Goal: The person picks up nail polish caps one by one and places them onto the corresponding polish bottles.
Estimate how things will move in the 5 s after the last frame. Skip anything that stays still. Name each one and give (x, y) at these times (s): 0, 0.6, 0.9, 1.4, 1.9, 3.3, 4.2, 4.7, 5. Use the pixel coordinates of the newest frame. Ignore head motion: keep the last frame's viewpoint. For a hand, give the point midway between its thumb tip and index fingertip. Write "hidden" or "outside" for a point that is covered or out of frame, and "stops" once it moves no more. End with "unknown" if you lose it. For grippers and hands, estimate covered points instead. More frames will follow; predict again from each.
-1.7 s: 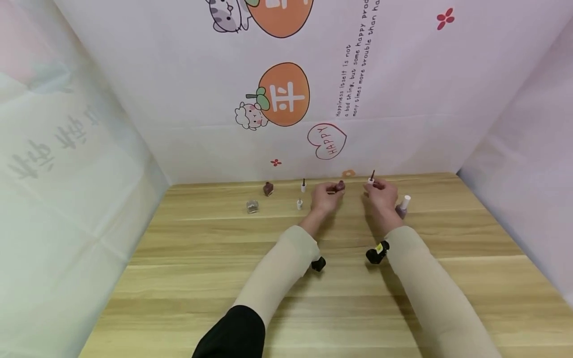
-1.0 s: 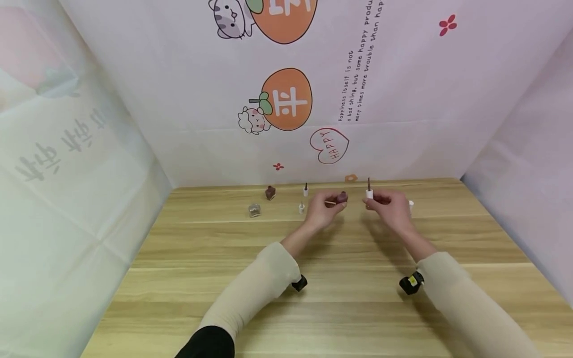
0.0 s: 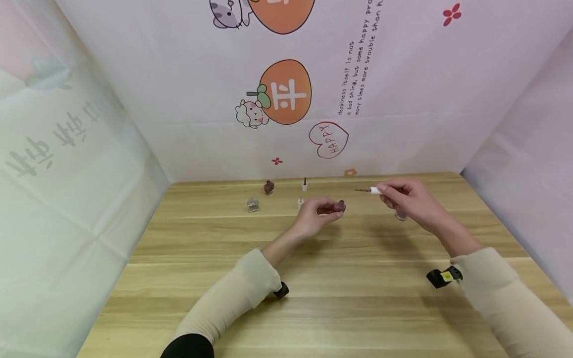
white cap with dark brush: (377, 190) (374, 192) (368, 193) (366, 195) (364, 196) (358, 201) (355, 204) stops
right hand: (385, 191) (379, 191) (375, 192) (372, 193) (370, 194) (364, 200) (361, 203) stops

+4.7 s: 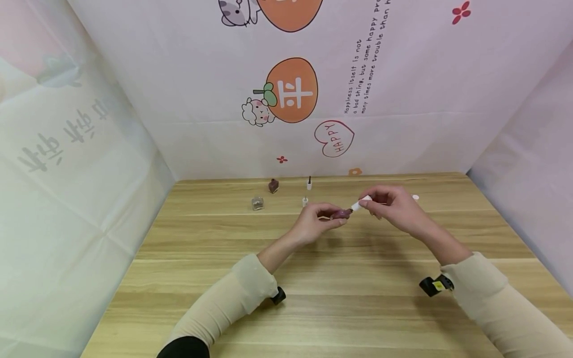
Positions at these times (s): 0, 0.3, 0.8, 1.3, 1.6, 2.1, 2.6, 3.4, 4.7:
white cap with dark brush: (360, 204) (360, 204) (359, 205) (357, 207) (355, 207) (354, 207) (353, 209) (355, 213) (352, 215)
right hand: (366, 203) (366, 203) (365, 204) (362, 206) (364, 202) (366, 204) (367, 207) (366, 212) (365, 215)

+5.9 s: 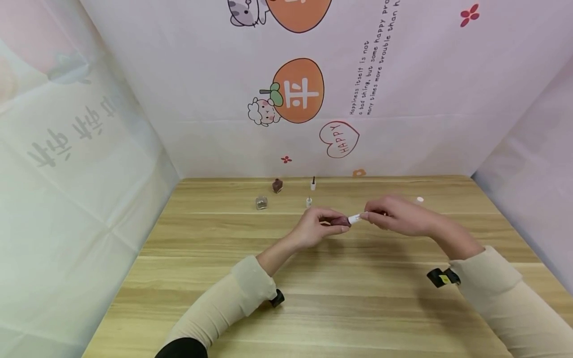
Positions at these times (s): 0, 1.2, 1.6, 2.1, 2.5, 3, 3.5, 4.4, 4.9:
mauve nail polish bottle: (342, 222) (350, 221) (351, 219) (352, 218) (355, 219) (359, 217) (360, 213) (369, 196) (374, 190)
white cap with dark brush: (355, 219) (357, 210) (356, 207) (357, 208) (359, 208) (361, 206) (362, 202) (374, 185) (378, 180)
left hand: (354, 225) (361, 224) (361, 223) (362, 221) (364, 221) (365, 219) (367, 214) (376, 195) (379, 190)
right hand: (372, 220) (362, 212) (361, 208) (363, 208) (364, 207) (367, 204) (369, 200) (380, 183) (384, 178)

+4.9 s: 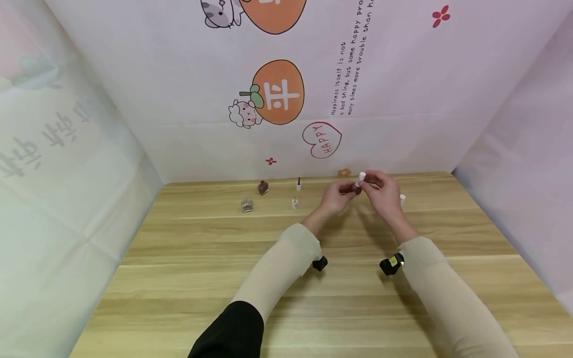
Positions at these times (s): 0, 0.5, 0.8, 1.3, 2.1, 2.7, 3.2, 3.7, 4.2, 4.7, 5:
left hand: (363, 189) (361, 186) (356, 188) (353, 189) (345, 200) (329, 218) (306, 223) (270, 221) (246, 213) (245, 206) (250, 205)
right hand: (366, 177) (365, 175) (360, 178) (357, 180) (361, 181) (352, 193) (335, 202) (317, 205) (310, 202) (304, 203) (301, 204)

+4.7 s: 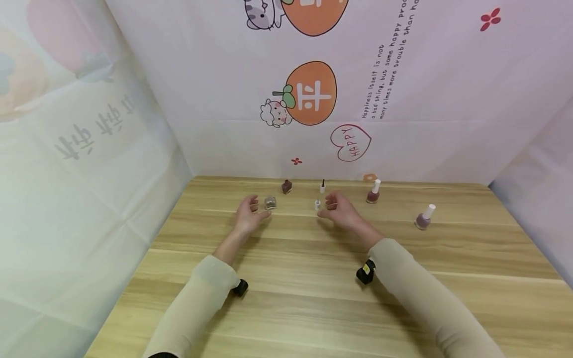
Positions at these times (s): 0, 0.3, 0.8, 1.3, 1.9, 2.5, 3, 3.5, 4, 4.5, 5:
clear glitter nail polish bottle: (270, 203) (270, 203) (271, 202) (271, 202) (272, 202) (274, 204) (281, 206) (287, 210) (296, 213) (300, 214) (304, 216)
left hand: (269, 203) (274, 203) (277, 203) (278, 203) (278, 205) (282, 207) (289, 209) (296, 213) (305, 215) (309, 217) (312, 219)

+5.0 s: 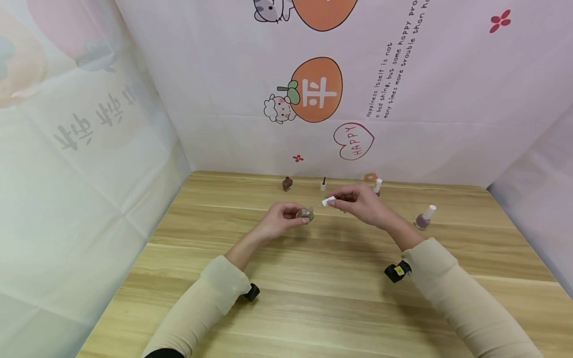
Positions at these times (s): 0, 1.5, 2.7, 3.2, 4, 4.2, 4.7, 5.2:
white cap with clear brush: (329, 201) (326, 206) (323, 209) (322, 211) (320, 213) (320, 215) stops
right hand: (332, 201) (330, 206) (327, 209) (325, 211) (328, 214) (329, 217) (329, 212) (334, 219)

